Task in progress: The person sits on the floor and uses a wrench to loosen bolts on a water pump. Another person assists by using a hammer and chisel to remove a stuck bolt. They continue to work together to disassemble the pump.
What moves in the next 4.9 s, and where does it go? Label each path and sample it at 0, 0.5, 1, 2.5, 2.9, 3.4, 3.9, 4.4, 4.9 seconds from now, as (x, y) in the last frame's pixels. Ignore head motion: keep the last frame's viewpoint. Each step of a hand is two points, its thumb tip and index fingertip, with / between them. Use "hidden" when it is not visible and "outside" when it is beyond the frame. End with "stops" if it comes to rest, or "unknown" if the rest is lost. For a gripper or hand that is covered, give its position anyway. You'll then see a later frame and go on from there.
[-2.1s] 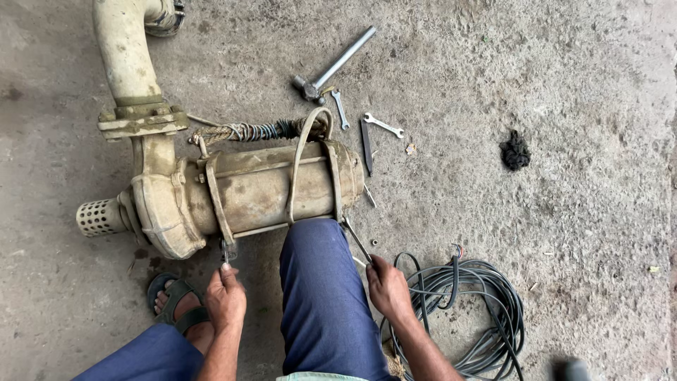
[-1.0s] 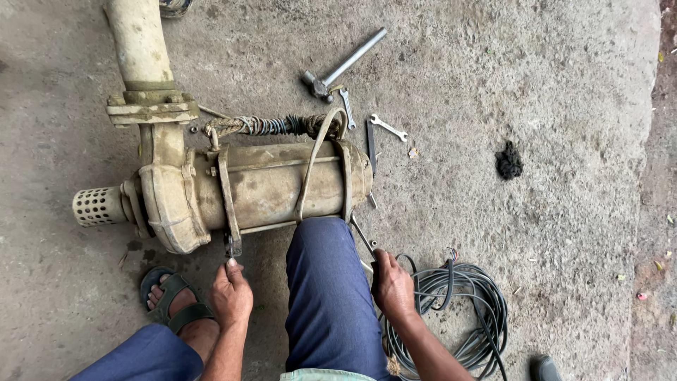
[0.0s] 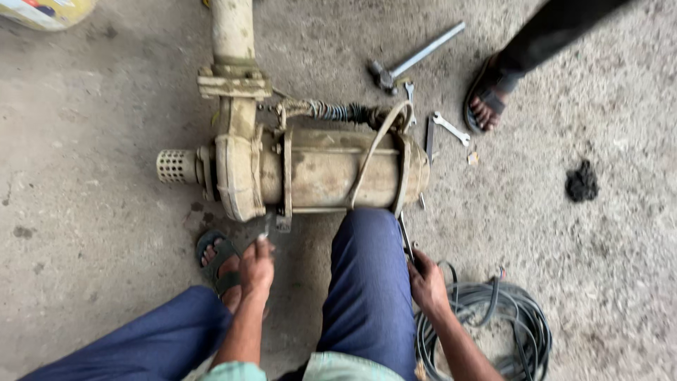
long steel wrench: (408, 246) (406, 246) (405, 245) (419, 225) (413, 235) (406, 245) (418, 220) (409, 219) (396, 237)
open-ended steel wrench: (263, 235) (277, 233) (275, 235) (274, 234) (272, 230) (274, 229) (273, 222) stops
left hand: (264, 232)/(274, 246) (275, 235)/(285, 253) (275, 237)/(286, 254) (278, 236)/(272, 220) (276, 232)/(270, 221) (279, 228)/(278, 218) (277, 224)/(282, 221) (277, 225)/(281, 221) (274, 225)/(277, 218)
right hand: (408, 260)/(410, 250) (407, 258)/(410, 252) (409, 265)/(408, 253) (423, 221)/(422, 218) (411, 233)/(412, 230) (401, 253)/(406, 248) (437, 224)/(435, 233) (425, 225)/(424, 232) (412, 259)/(409, 248)

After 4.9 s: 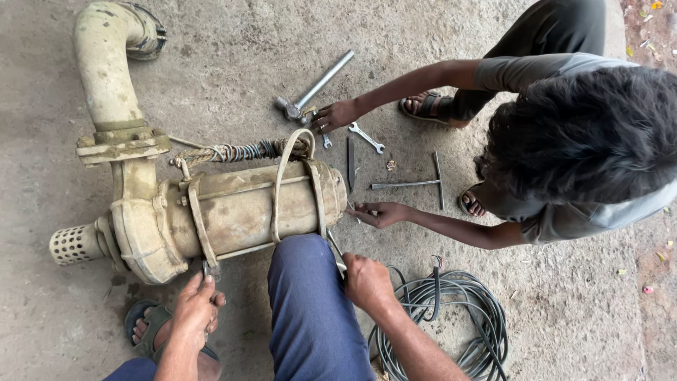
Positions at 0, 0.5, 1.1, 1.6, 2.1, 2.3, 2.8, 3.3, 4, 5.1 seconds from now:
long steel wrench: (338, 256) (338, 257) (338, 258) (339, 254) (360, 255) (350, 251) (348, 244) (343, 254) (343, 250) (342, 246)
right hand: (357, 273)/(354, 264) (341, 274)/(344, 260) (342, 261)/(342, 266) (339, 261)/(339, 255) (363, 269)/(365, 264) (354, 258)/(357, 254) (364, 251)/(363, 251) (352, 266)/(351, 256) (345, 250)/(346, 251) (348, 249)/(353, 255)

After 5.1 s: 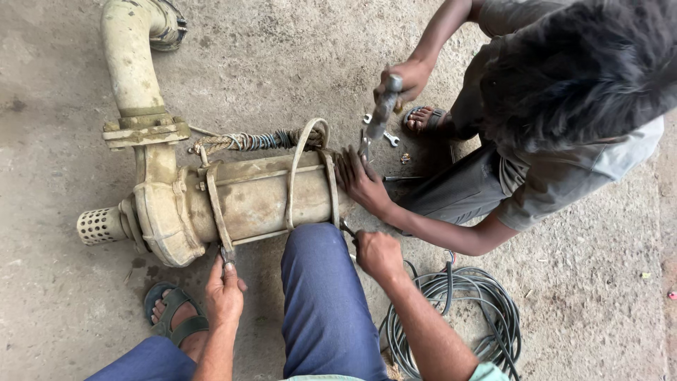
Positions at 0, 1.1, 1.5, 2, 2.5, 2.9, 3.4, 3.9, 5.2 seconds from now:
long steel wrench: (354, 237) (357, 235) (354, 236) (350, 229) (349, 237) (349, 231) (362, 249) (357, 227) (366, 240)
right hand: (360, 241)/(365, 247) (360, 238)/(365, 241) (359, 239)/(360, 241) (355, 226)/(352, 227) (347, 237)/(352, 237) (355, 228)/(352, 233) (360, 252)/(364, 248) (367, 224)/(368, 235) (362, 240)/(370, 240)

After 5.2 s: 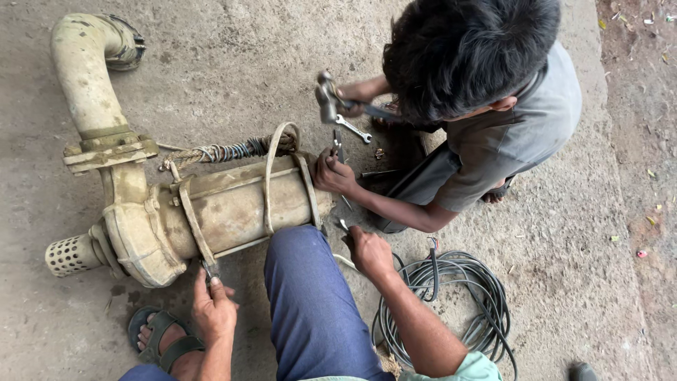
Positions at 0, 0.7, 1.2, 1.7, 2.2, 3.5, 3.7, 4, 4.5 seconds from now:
long steel wrench: (350, 238) (336, 242) (347, 228) (337, 231) (330, 233) (333, 238) (338, 237) (329, 233) (348, 237)
open-ended steel wrench: (209, 278) (207, 281) (210, 281) (209, 282) (201, 286) (208, 281) (205, 288) (194, 291) (208, 289)
left hand: (217, 280)/(204, 267) (214, 282)/(202, 269) (217, 280)/(206, 269) (216, 279)/(208, 265) (207, 277)/(206, 268) (212, 275)/(208, 262) (207, 277)/(202, 270) (198, 273)/(198, 268) (209, 276)/(204, 269)
right hand: (347, 238)/(355, 237) (336, 237)/(337, 235) (345, 233)/(346, 228) (345, 229)/(347, 236) (330, 228)/(331, 230) (341, 242)/(342, 243) (338, 240)/(341, 239) (331, 227)/(332, 230) (345, 239)/(351, 240)

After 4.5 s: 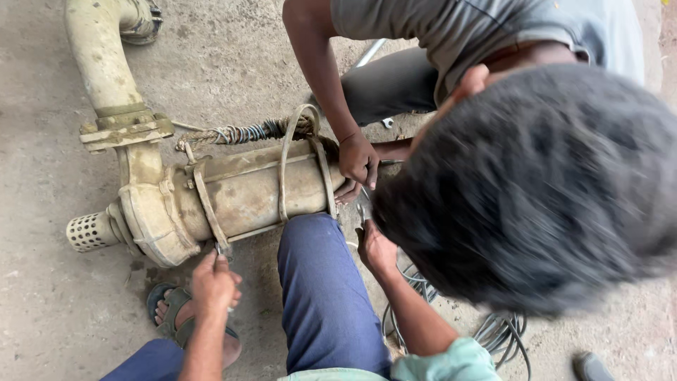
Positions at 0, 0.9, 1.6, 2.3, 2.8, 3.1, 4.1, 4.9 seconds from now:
long steel wrench: (363, 225) (350, 223) (346, 220) (352, 224) (352, 222) (353, 225) (359, 214) (409, 253)
open-ended steel wrench: (222, 270) (214, 273) (223, 273) (225, 272) (217, 274) (220, 274) hidden (208, 245)
left hand: (223, 258)/(219, 249) (217, 254)/(217, 248) (223, 253)/(224, 248) (224, 256)/(223, 246) (219, 252)/(215, 245) (222, 254)/(225, 248) (214, 240)/(207, 223) (220, 230)/(221, 222)
right hand: (360, 227)/(365, 228) (349, 221)/(352, 222) (346, 218)/(346, 215) (337, 201)/(337, 211) (336, 203)/(337, 207) (335, 201)/(338, 211) (340, 195)/(343, 201) (433, 284)/(432, 276)

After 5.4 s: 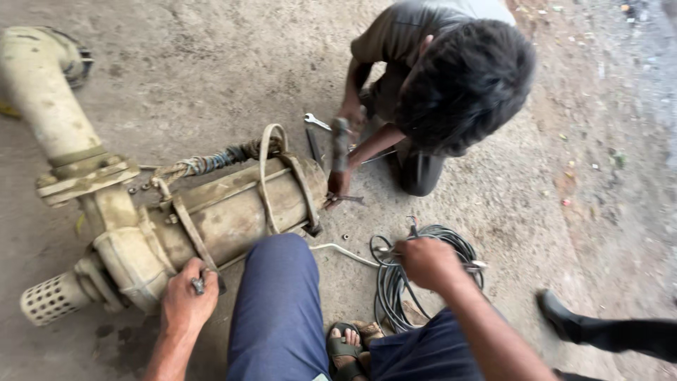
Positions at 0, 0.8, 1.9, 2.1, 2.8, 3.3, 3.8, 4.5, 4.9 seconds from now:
long steel wrench: (428, 259) (345, 235) (345, 243) (353, 235) (337, 244) (340, 237) (330, 238) (330, 232) (326, 234)
open-ended steel wrench: (199, 284) (210, 319) (187, 298) (190, 296) (177, 301) (176, 306) (176, 304) (175, 305) (172, 311)
left hand: (209, 269)/(205, 269) (215, 292)/(213, 282) (199, 279)/(204, 277) (202, 278)/(206, 275) (193, 282)/(197, 279) (192, 283)/(197, 280) stops
right hand: (402, 257)/(407, 260) (340, 230)/(341, 233) (337, 238)/(340, 237) (342, 224)/(344, 231) (332, 237)/(329, 236) (333, 226)/(331, 228) (324, 239)/(328, 238) (330, 228)/(331, 239) (329, 235)/(330, 243)

